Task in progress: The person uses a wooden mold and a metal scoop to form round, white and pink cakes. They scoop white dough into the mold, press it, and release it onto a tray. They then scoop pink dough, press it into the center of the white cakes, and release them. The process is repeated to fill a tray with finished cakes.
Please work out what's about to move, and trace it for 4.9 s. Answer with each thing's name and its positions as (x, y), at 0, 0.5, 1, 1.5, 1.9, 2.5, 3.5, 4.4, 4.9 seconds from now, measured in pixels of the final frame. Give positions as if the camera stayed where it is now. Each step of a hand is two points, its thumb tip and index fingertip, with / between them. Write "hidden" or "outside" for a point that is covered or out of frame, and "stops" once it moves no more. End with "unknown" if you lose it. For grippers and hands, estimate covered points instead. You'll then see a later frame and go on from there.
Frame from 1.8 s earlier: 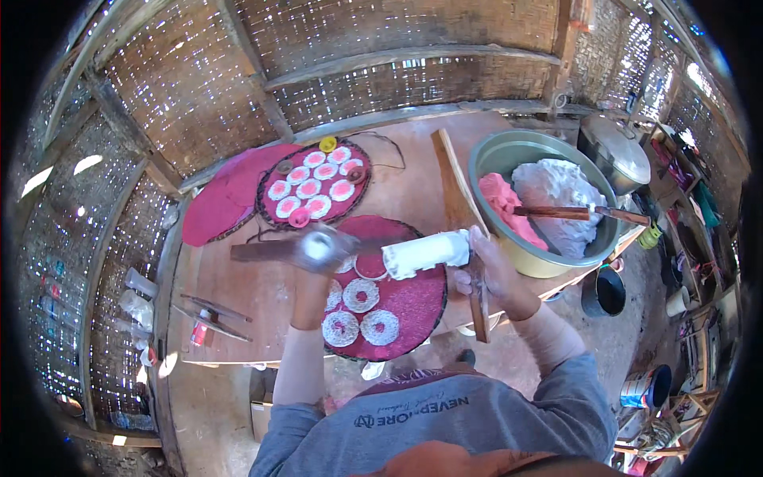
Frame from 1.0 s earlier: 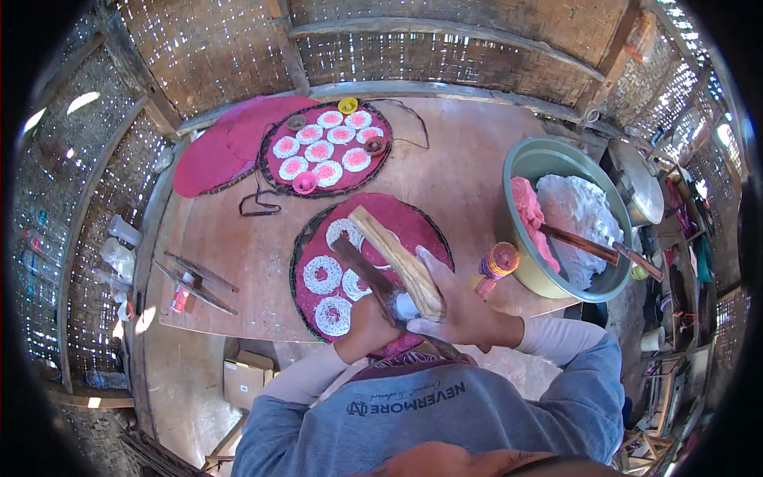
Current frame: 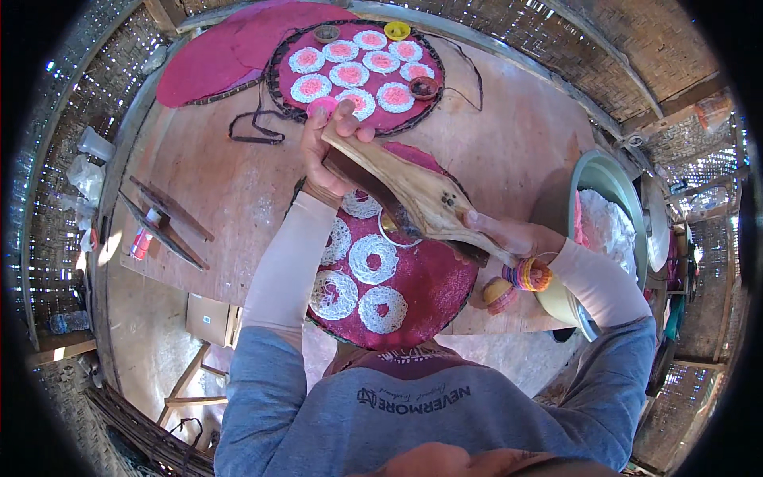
dark wooden press mold with brass barrel: (399, 215) (404, 220) (362, 176) (394, 201) (398, 202) (290, 213) (520, 266) (392, 252) (299, 306)
light wooden plunger with white piston: (427, 198) (431, 200) (424, 194) (440, 205) (423, 161) (268, 166) (554, 280) (434, 250) (327, 286)
thin white ring: (402, 227) (402, 227) (402, 227) (402, 227) (402, 227) (431, 243) (319, 291) stops
round pink-lined tray of white cakes: (389, 248) (389, 248) (389, 248) (389, 248) (389, 248) (389, 248) (379, 236) (341, 240) (339, 261)
left hand: (311, 113)/(336, 112) (323, 119)/(344, 126) (317, 109)/(336, 116) (323, 124)/(366, 116) (416, 190)/(409, 147) (301, 197)/(272, 168) (404, 337)/(405, 352) (253, 237)/(234, 216) (161, 218)/(188, 222)
right hand: (466, 210)/(451, 248) (471, 205)/(458, 251) (454, 212)/(472, 243) (480, 220)/(487, 258) (480, 200)/(432, 198) (423, 275)/(449, 199) (495, 335)/(489, 309) (424, 330)/(420, 311) (374, 275)/(381, 311)

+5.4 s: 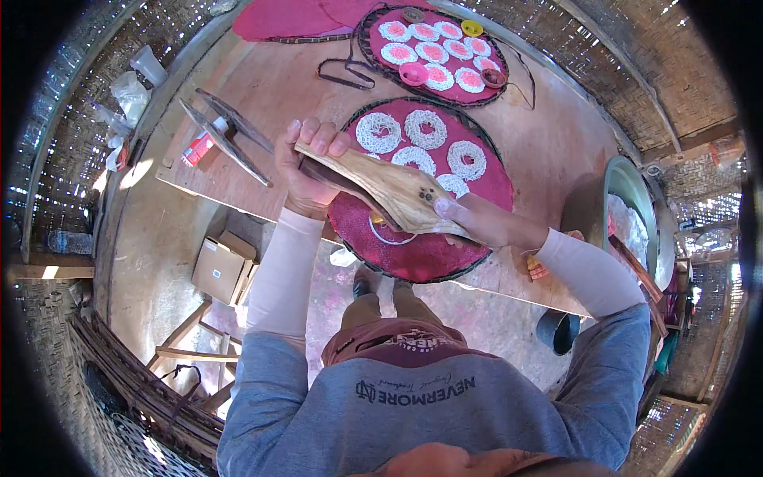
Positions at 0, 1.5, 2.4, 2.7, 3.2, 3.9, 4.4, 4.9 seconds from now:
dark wooden press mold with brass barrel: (376, 210) hidden (273, 173) (323, 183) (463, 216) (476, 273) (595, 253) (609, 270)
light wooden plunger with white piston: (408, 197) (384, 152) (340, 149) (421, 201) (568, 240) (549, 190) (625, 175) (618, 202)
thin white ring: (393, 223) (393, 223) (440, 241) stops
metal dough knife with wooden handle: hidden hidden hidden hidden (659, 309) (659, 309) (651, 311) (637, 285)
left hand: (294, 123)/(300, 147) (406, 184)/(400, 150) (373, 165)/(347, 138) (413, 200)/(421, 165) (458, 269)/(477, 228) (519, 248)/(530, 201) (628, 203)/(618, 157) (620, 239)/(617, 201)
right hand: (435, 202)/(452, 240) (451, 207)/(424, 192) (448, 253)/(481, 204) (560, 206)/(577, 158) (555, 222)/(581, 171) (623, 196)/(613, 200) (646, 292)/(647, 291) (640, 293)/(637, 289)

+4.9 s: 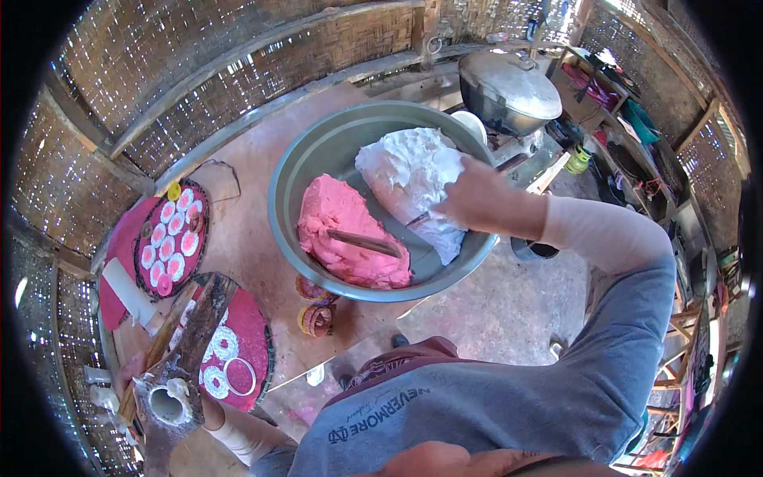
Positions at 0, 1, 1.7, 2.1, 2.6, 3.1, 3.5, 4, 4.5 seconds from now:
dark wooden press mold with brass barrel: (170, 399) (202, 342) (198, 325) (158, 321) (163, 312) (146, 289) (99, 346) (123, 373) (126, 382)
light wooden plunger with white piston: (165, 334) (164, 308) (155, 304) (125, 310) (129, 306) (115, 285) (156, 320) (182, 369) (181, 381)
metal dough knife with wooden handle: (435, 215) (463, 183) (223, 380) (141, 329) (206, 324) (302, 301) (465, 185) (484, 206) (484, 206)
brown wooden dough spatula: (364, 243) (364, 243) (364, 243) (364, 243) (364, 243) (364, 243) (364, 243) (332, 213) (304, 186)
left hand: (172, 365)/(145, 359) (216, 344)/(197, 312) (185, 301)/(160, 298) (149, 297)/(133, 300) (159, 294)/(140, 300) (141, 280)/(126, 277) (112, 351)/(99, 319) (138, 383)/(133, 362) (144, 397)/(135, 374)
right hand: (462, 205)/(456, 205) (521, 188)/(499, 176) (247, 382)/(220, 362) (212, 361)/(173, 335) (245, 349)/(231, 317) (340, 330)/(329, 301) (477, 187)/(479, 190) (241, 321)/(237, 306) (260, 110)/(281, 113)

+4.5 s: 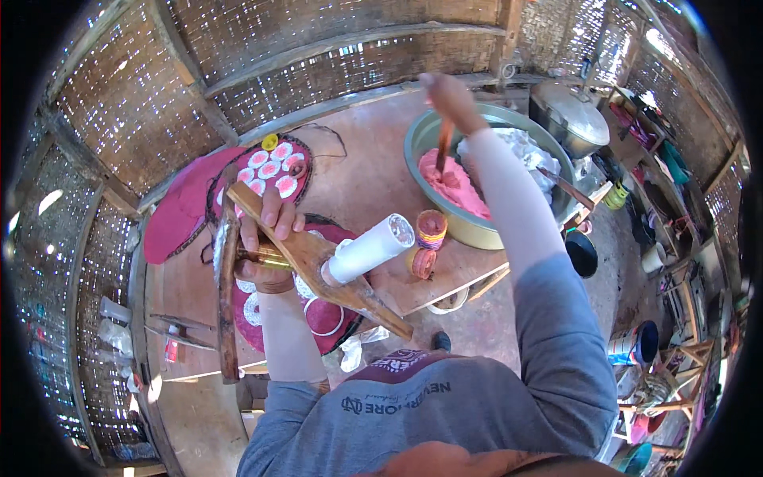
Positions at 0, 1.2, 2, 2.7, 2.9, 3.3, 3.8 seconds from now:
dark wooden press mold with brass barrel: (230, 260) (284, 315) (297, 306) (291, 312) (296, 316) (297, 321) (290, 311)
light wooden plunger with white piston: (320, 265) (329, 242) (309, 278) (299, 288) (303, 295) (303, 301) (309, 290)
left hand: (252, 280)/(248, 253) (314, 316)/(293, 298) (337, 317)/(311, 286) (208, 299)/(221, 279) (223, 296)/(232, 298) (223, 301)/(235, 307) (232, 293)/(244, 302)
right hand: (418, 78)/(425, 87) (333, 297)/(321, 223) (345, 293)/(338, 294) (336, 274)/(364, 303) (334, 284)/(375, 303) (332, 294)/(376, 303) (337, 287)/(380, 281)

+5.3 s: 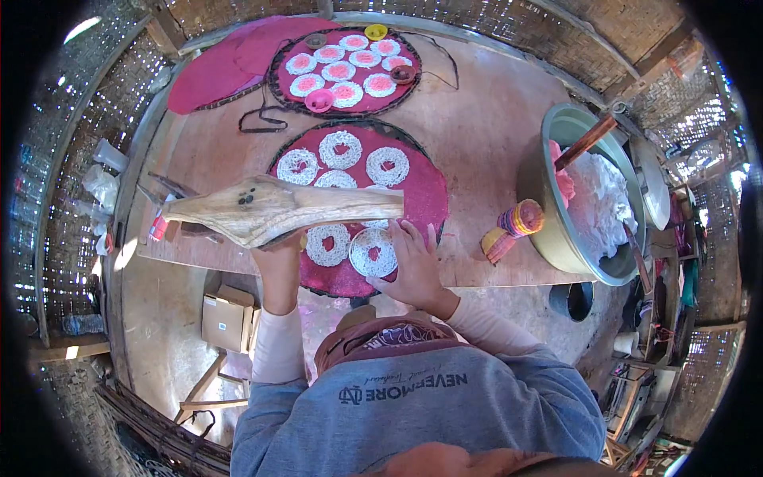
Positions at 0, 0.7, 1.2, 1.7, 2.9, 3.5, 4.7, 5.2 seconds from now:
dark wooden press mold with brass barrel: (280, 240) (336, 207) (393, 176) (408, 254) (333, 226) (486, 226) (498, 223) (526, 171)
light wooden plunger with white piston: (260, 209) (290, 207) (495, 183) (597, 198) (377, 131) (495, 143) (490, 166) (520, 114)
thin white ring: (374, 253) (419, 227) stops
metal dough knife with wooden handle: (637, 255) (637, 255) (637, 255) (637, 255) (641, 259) (660, 214) (636, 255) (606, 211)
left hand: (301, 219)/(279, 202) (324, 211)/(295, 192) (423, 219)/(437, 182) (420, 280)/(428, 242) (372, 165)/(339, 128) (495, 168)/(479, 138) (506, 186)/(492, 156) (540, 183)/(541, 145)
right hand: (374, 278)/(393, 221) (439, 220)/(468, 168) (482, 87)/(490, 76) (661, 149)/(660, 152) (618, 224)/(622, 219) (667, 232)/(665, 226) (650, 269)/(642, 254) (616, 237)/(614, 200)

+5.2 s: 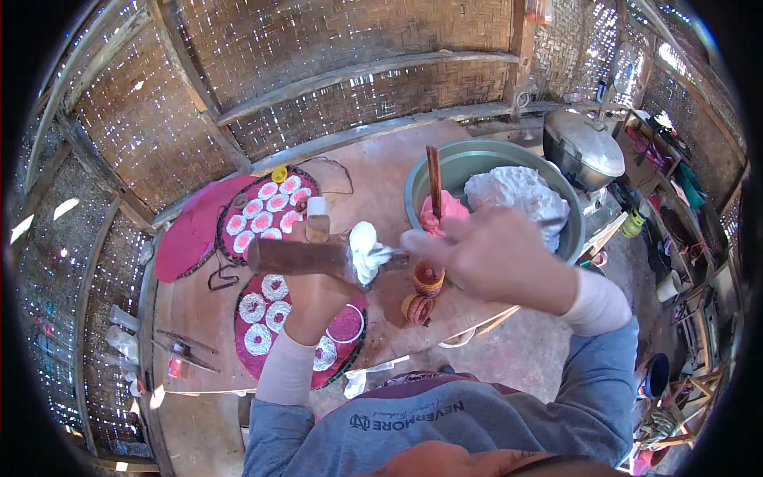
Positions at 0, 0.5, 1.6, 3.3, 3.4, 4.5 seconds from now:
dark wooden press mold with brass barrel: (346, 259) (288, 247) (226, 280) (327, 286) (328, 285) (276, 327)
light wooden plunger with white piston: (317, 224) (254, 234) (318, 291) (369, 265) (370, 264) (295, 307)
metal dough knife with wooden handle: (405, 253) (410, 242) (564, 229) stops
left hand: (368, 258)/(345, 234) (316, 227)/(285, 216) (251, 304)/(243, 272) (309, 391)/(302, 387) (307, 392)/(300, 387) (198, 311)/(204, 292)
right hand: (449, 261)/(418, 236) (440, 275)/(428, 243) (433, 244)/(416, 255) (385, 311)/(361, 309) (385, 309)/(361, 307) (317, 332)/(314, 327)

